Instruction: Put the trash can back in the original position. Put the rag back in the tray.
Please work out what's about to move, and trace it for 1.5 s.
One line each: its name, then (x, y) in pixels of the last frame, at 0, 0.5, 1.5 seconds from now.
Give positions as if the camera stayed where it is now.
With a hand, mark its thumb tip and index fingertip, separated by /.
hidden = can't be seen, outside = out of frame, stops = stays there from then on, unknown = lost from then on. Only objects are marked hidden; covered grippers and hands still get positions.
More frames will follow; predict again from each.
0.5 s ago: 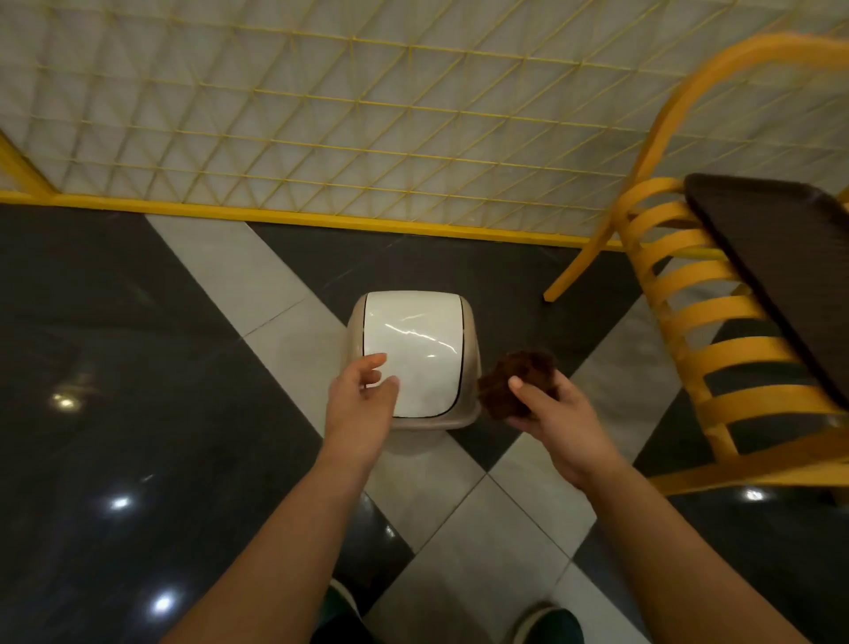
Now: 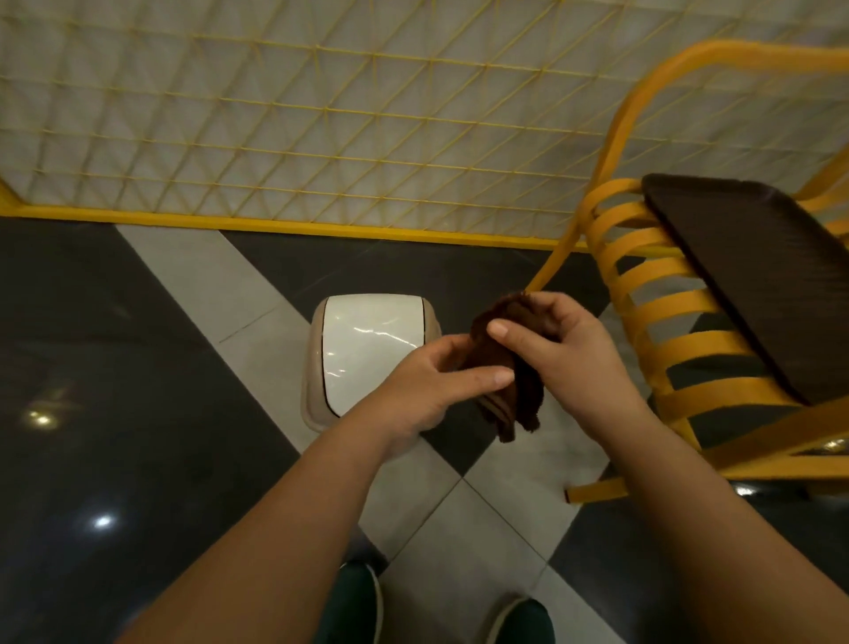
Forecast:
dark brown rag: (509, 361) (485, 323) (796, 285)
left hand: (511, 373)/(498, 341) (472, 276)/(476, 289) (767, 266)/(773, 238)
right hand: (492, 324)/(505, 297) (506, 300)/(505, 290) (832, 278)/(809, 256)

